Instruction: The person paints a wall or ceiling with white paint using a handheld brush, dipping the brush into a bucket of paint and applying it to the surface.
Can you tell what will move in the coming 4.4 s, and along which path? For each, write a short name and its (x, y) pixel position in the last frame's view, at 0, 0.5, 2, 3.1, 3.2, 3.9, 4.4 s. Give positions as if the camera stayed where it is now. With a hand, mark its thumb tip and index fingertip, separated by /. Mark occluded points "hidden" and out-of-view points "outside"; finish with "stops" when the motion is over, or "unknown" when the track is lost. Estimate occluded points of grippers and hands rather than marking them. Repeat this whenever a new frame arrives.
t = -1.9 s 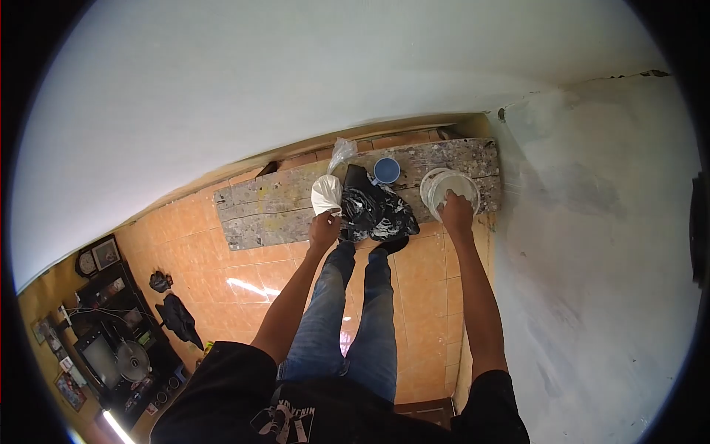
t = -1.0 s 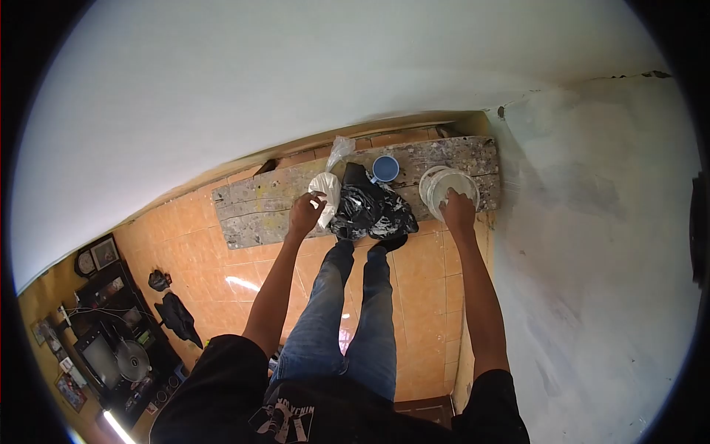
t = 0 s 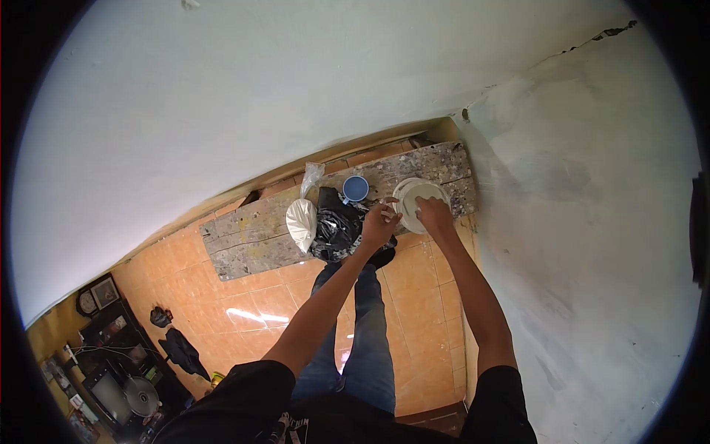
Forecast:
right hand: (422, 211)/(424, 205) (424, 212)/(432, 205) (423, 207)/(433, 203) (414, 206)/(422, 210) (417, 208)/(426, 211) (422, 208)/(426, 218) (428, 214)/(429, 222)

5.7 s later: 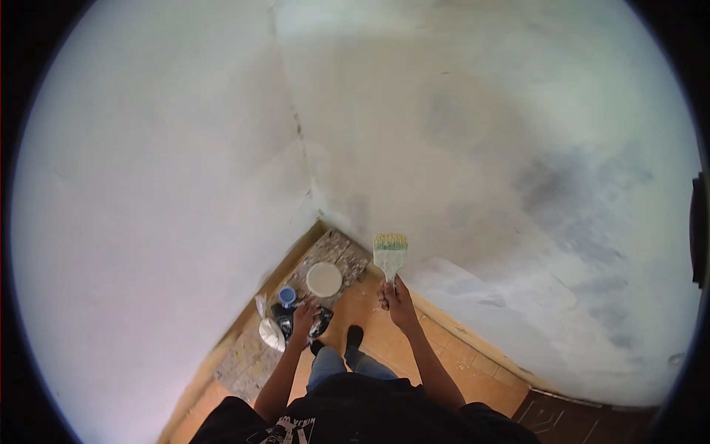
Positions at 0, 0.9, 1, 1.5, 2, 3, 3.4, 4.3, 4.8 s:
wide paint brush: (389, 254) (519, 210) (510, 221) (497, 218) (509, 211) (571, 214) (599, 230) (548, 251) (560, 252)
left hand: (315, 304)/(315, 299) (356, 267)/(361, 263) (360, 271)/(364, 266) (363, 270)/(367, 267) (364, 268)/(369, 264) (386, 268)/(391, 264) (393, 280)/(398, 276) (430, 274)/(434, 271) (434, 275)/(437, 272)
right hand: (387, 282)/(382, 286) (499, 241)/(481, 250) (489, 255)/(469, 264) (481, 247)/(464, 257) (490, 240)/(472, 247) (545, 245)/(527, 254) (579, 261)/(554, 271) (532, 277)/(511, 285) (545, 281)/(521, 291)

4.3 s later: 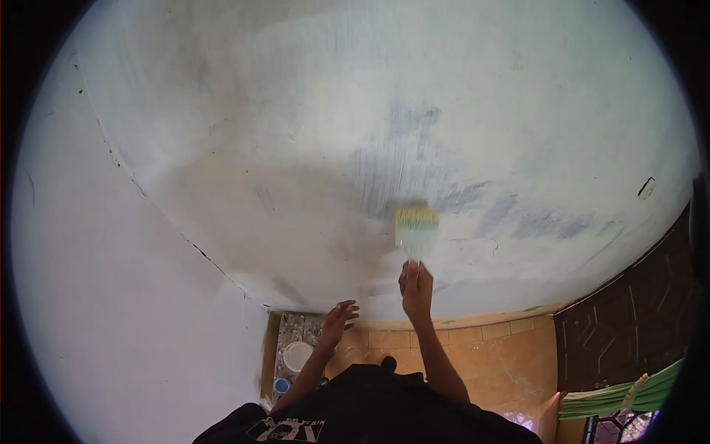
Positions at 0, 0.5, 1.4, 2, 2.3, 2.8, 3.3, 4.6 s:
wide paint brush: (416, 231) (425, 224) (433, 243) (462, 224) (462, 224) (471, 217) (449, 213) (380, 219)
left hand: (350, 306)/(354, 301) (354, 305)/(358, 300) (370, 301)/(373, 297) (377, 295)/(380, 291) (385, 290)/(388, 287) (396, 286)/(398, 282) (376, 287)/(378, 283) (341, 310)/(347, 306)
right hand: (413, 260)/(405, 277) (424, 256)/(414, 275) (435, 268)/(428, 286) (460, 254)/(449, 273) (460, 249)/(450, 267) (468, 241)/(457, 257) (449, 243)/(438, 257) (383, 252)/(376, 272)

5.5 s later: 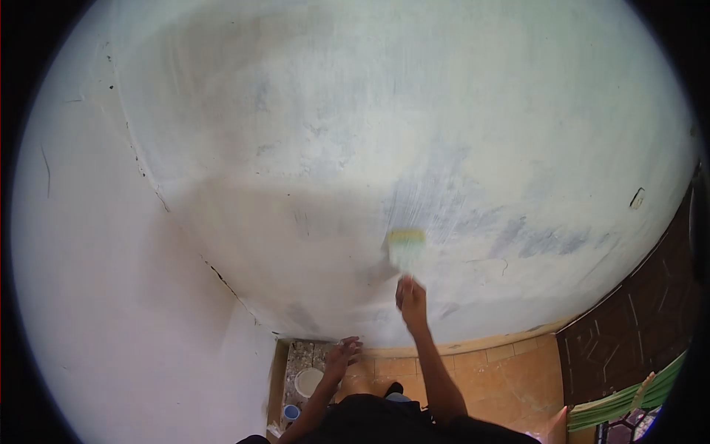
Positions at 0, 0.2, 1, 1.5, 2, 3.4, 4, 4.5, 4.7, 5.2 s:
wide paint brush: (406, 250) (411, 241) (407, 212) (428, 203) (406, 251) (458, 220) (457, 242) (471, 227) (462, 258) (468, 265)
left hand: (353, 345)/(357, 340) (359, 347)/(363, 343) (359, 348)/(364, 343) (355, 356)/(358, 350) (348, 356)/(352, 351) (372, 344)/(377, 340) (392, 321)/(393, 316) (409, 321)/(410, 317) (413, 317)/(412, 308) (439, 297)/(435, 280)
right hand: (408, 277)/(401, 294) (415, 270)/(409, 293) (408, 243)/(401, 264) (426, 240)/(418, 247) (409, 282)/(398, 296) (457, 253)/(446, 268) (457, 267)/(447, 281) (472, 252)/(461, 266) (470, 280)/(459, 293) (473, 286)/(464, 301)

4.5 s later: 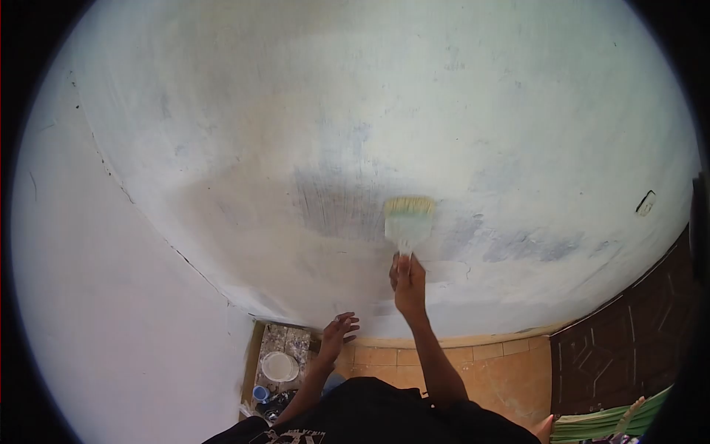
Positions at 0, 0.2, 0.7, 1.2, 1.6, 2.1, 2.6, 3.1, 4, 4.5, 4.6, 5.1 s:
wide paint brush: (408, 223) (400, 258) (411, 266) (420, 262) (442, 229) (432, 219) (429, 225) (408, 235) (339, 244) (317, 235) (310, 213) (307, 201)
left hand: (348, 319)/(354, 314) (349, 316)/(353, 306) (372, 300)/(370, 280) (374, 301)/(372, 284) (376, 301)/(371, 285) (375, 303)/(369, 291) (371, 306)/(365, 296) (336, 317)/(334, 300) (309, 324)/(308, 310) (290, 317)/(286, 297) (289, 317)/(284, 297) (290, 324)/(287, 302)
right hand: (405, 254)/(394, 269) (405, 285)/(395, 298) (413, 292)/(403, 308) (419, 287)/(411, 303) (438, 258)/(425, 275) (430, 251)/(415, 265) (424, 256)/(412, 272) (399, 266)/(392, 281) (336, 270)/(332, 290) (312, 263)/(309, 282) (311, 244)/(307, 269) (308, 234)/(305, 259)

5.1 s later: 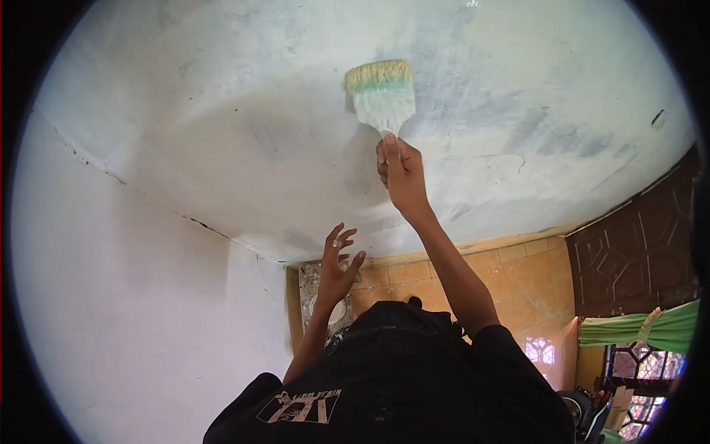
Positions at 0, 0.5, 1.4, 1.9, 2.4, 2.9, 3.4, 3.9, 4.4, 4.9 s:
wide paint brush: (382, 97) (440, 122) (455, 164) (467, 171) (476, 174) (484, 177) (500, 176) (490, 187) (476, 193) (474, 190)
left hand: (363, 253)/(352, 230) (377, 260)/(369, 239) (414, 249)/(409, 232) (438, 234)/(434, 218) (451, 235)/(444, 220) (441, 241)/(433, 225) (454, 237)/(447, 221) (458, 240)/(452, 227) (445, 252)/(438, 239) (456, 252)/(450, 238)
right hand: (391, 134)/(388, 166) (439, 155)/(431, 184) (463, 193)/(455, 216) (473, 193)/(466, 216) (485, 197)/(478, 217) (490, 199)/(484, 219) (506, 196)/(499, 216) (495, 205)/(489, 226) (482, 209)/(476, 230) (479, 209)/(473, 230)

